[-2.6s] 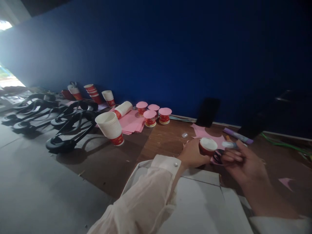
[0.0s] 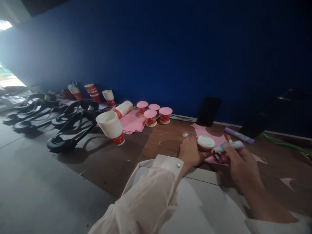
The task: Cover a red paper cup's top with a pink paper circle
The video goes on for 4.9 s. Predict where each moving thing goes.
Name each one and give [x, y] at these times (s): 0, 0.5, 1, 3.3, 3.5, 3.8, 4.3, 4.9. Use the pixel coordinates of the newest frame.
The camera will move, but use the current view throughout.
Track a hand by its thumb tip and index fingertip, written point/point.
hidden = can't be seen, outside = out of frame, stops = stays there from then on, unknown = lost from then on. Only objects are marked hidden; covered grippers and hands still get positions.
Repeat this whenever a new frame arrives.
light blue glue pen: [228, 146] [231, 145] [234, 144] [227, 146] [225, 145] [221, 146] [228, 145] [222, 147]
left hand: [214, 154]/[201, 143] [213, 155]/[202, 142] [214, 153]/[201, 141] [219, 153]/[211, 146] [213, 150]/[203, 144] [208, 149]/[196, 140] stops

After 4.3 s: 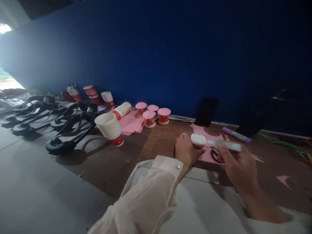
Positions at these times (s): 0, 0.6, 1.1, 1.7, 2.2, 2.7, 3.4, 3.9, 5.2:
red paper cup: [198, 142] [198, 142] [191, 136] [171, 129] [171, 133] stops
light blue glue pen: [225, 145] [219, 147] [237, 144] [229, 144] [225, 145] [225, 145] [220, 146] [218, 146] [244, 146]
small clear glue cap: [184, 134] [184, 134] [184, 134] [184, 134] hidden hidden [203, 144] [208, 145] [232, 143]
left hand: [205, 150]/[192, 139] [206, 150]/[192, 139] [199, 141]/[185, 135] [177, 134]/[165, 122] [197, 142]/[194, 132] unknown
right hand: [219, 142]/[218, 148] [212, 145]/[213, 146] [229, 140]/[228, 148] [225, 140]/[223, 147] [221, 141]/[220, 146] [222, 141]/[219, 149] [219, 142]/[217, 149] [217, 143]/[215, 147] [240, 142]/[237, 148]

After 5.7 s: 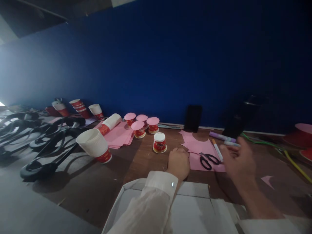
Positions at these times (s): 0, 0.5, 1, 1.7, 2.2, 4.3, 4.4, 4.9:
red paper cup: [159, 142] [159, 142] [159, 142] [159, 142] [159, 142] [206, 142] [209, 142] [210, 139]
pink paper circle: [195, 148] [195, 148] [195, 148] [196, 144] hidden [228, 134] [230, 135] [235, 136]
left hand: [187, 158]/[188, 159] [188, 156]/[188, 153] [192, 158]/[188, 143] [193, 158]/[189, 141] [188, 151]/[188, 139] [179, 144]/[173, 129] [193, 142]/[191, 132] [202, 142]/[202, 138]
right hand: [217, 147]/[222, 138] [202, 145]/[204, 144] [202, 145]/[203, 150] [201, 144]/[202, 146] unknown

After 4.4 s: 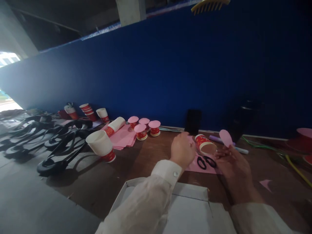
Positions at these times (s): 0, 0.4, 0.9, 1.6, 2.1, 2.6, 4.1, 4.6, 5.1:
red paper cup: [205, 144] [207, 142] [190, 145] [189, 154] [183, 163] stops
pink paper circle: [226, 138] [229, 139] [217, 138] [203, 140] [198, 141] [189, 148] [187, 153] stops
left hand: [191, 144]/[189, 135] [200, 145]/[201, 141] [180, 154]/[177, 151] [174, 154]/[179, 155] [170, 146]/[171, 143] [178, 143]/[176, 153] [182, 148]/[176, 152] [181, 147]/[176, 152] [184, 149]/[177, 153]
right hand: [226, 144]/[229, 145] [229, 145]/[230, 147] [219, 144]/[220, 144] [205, 146]/[210, 146] [204, 146]/[206, 143] [195, 149]/[196, 144] [192, 151]/[192, 150] [190, 151]/[192, 149] [190, 152]/[191, 149]

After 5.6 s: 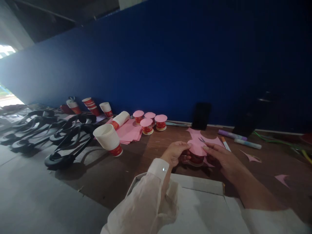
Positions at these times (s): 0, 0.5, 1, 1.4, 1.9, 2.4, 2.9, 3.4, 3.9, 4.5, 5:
left hand: [194, 144]/[188, 147] [193, 144]/[188, 146] [193, 145]/[188, 144] [191, 145]/[188, 135] [189, 146]/[195, 139] [189, 146]/[196, 139] [190, 146]/[196, 140] [190, 146]/[197, 141] [196, 152]/[198, 140] [197, 151]/[198, 141] [194, 147]/[197, 140]

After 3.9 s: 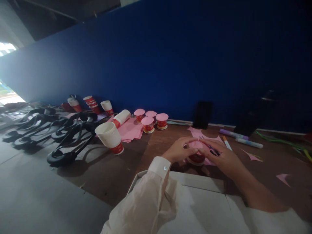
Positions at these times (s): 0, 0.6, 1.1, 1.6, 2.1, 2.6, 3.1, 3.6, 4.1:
left hand: [198, 150]/[199, 139] [198, 150]/[200, 140] [195, 145]/[198, 139] [192, 143]/[200, 139] [194, 144]/[199, 139] [200, 151]/[199, 139] stops
right hand: [200, 148]/[198, 140] [200, 148]/[198, 140] [200, 148]/[199, 140] [200, 148]/[198, 139] [201, 148]/[199, 140] [200, 148]/[199, 139] [205, 145]/[199, 140] stops

